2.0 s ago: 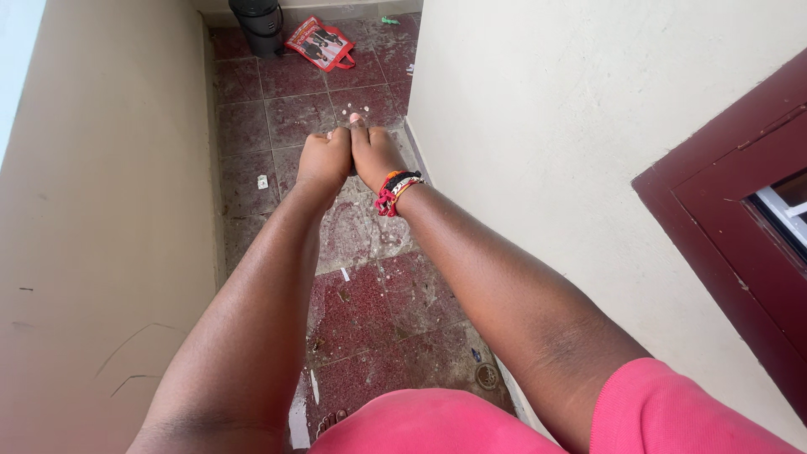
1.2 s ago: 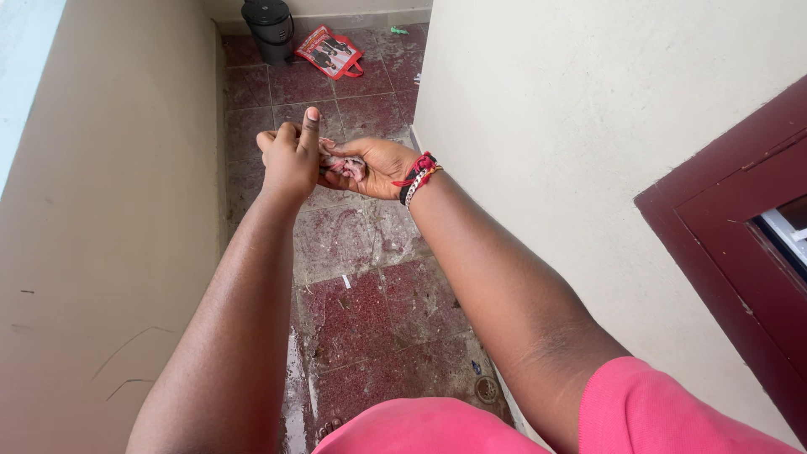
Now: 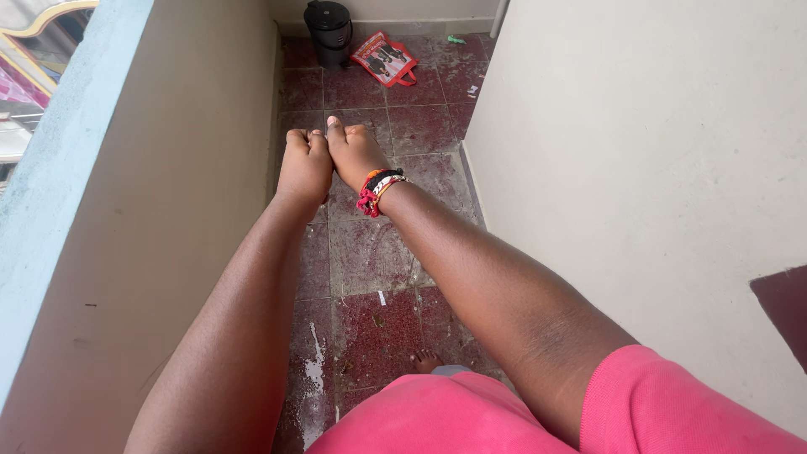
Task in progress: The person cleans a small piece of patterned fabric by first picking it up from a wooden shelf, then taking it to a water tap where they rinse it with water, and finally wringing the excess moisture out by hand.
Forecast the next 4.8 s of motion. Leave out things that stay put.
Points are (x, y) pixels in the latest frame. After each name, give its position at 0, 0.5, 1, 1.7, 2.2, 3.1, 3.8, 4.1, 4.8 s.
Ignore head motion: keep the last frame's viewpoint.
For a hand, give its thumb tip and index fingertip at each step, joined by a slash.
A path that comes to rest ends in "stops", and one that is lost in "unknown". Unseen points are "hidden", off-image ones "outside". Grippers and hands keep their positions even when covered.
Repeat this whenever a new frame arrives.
pink floral cloth: (313, 199) (253, 217) (103, 296) outside outside hidden hidden hidden hidden
left hand: (317, 130)/(316, 140) (219, 178)/(236, 188) (74, 313)/(75, 293) outside outside unknown
right hand: (330, 117)/(333, 155) (233, 165)/(250, 193) (110, 280)/(97, 263) outside outside unknown

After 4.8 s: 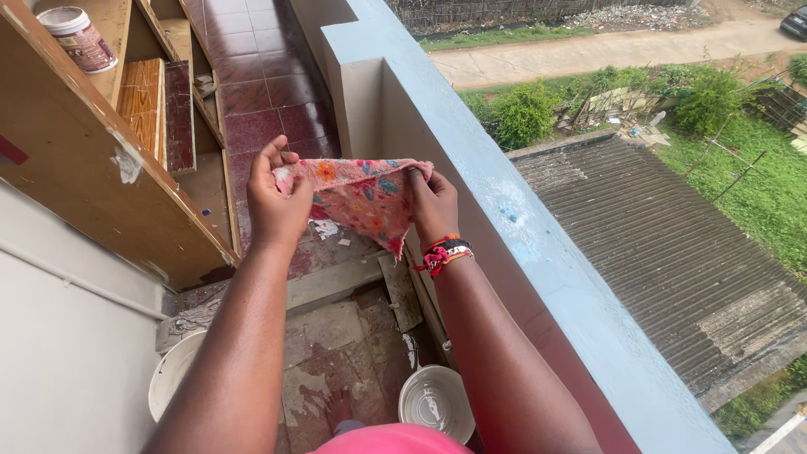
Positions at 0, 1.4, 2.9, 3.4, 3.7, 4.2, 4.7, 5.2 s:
pink floral cloth: (359, 195) (340, 147) (298, 88) (285, 82) (286, 79) (278, 49) (287, 20) outside
left hand: (302, 179)/(285, 139) (308, 137)/(286, 102) (260, 64)/(257, 70) (255, 58)/(253, 58) (262, 51)/(254, 42) (268, 32)/(264, 29) (261, 2)/(257, 1) outside
right hand: (412, 166)/(402, 176) (384, 156)/(384, 135) (334, 73)/(338, 69) (322, 81)/(312, 79) (320, 86)/(318, 81) (277, 47)/(285, 53) (283, 3)/(292, 15) outside

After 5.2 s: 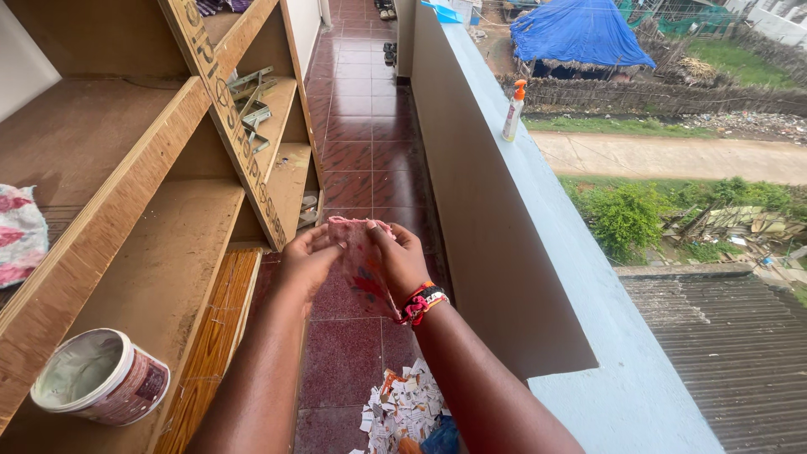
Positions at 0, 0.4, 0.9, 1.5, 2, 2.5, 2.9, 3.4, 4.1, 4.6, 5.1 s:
pink floral cloth: (362, 261) (355, 196) (361, 142) (390, 85) (422, 73) (454, 76) (479, 96) (536, 106) (560, 123) (561, 125) (543, 125)
spray bottle with orange top: (513, 113) (513, 113) (513, 113) (513, 113) (513, 113) (513, 113) (513, 113) (513, 113) (513, 113) (528, 125) (517, 128)
left hand: (342, 245)/(328, 227) (334, 162)/(335, 159) (351, 102)/(348, 105) (371, 64)/(377, 69) (413, 49)/(414, 52) (447, 53)/(449, 56) (480, 75)/(483, 74) (527, 96)/(528, 91) (541, 114)/(549, 122) (529, 113)/(543, 123) (535, 99)/(531, 107)
right hand: (373, 225)/(364, 233) (374, 158)/(368, 164) (380, 121)/(376, 121) (399, 68)/(395, 72) (441, 52)/(431, 52) (477, 65)/(466, 63) (504, 82)/(497, 80) (562, 91)/(558, 92) (587, 111)/(577, 109) (587, 113)/(578, 112) (569, 113)/(562, 111)

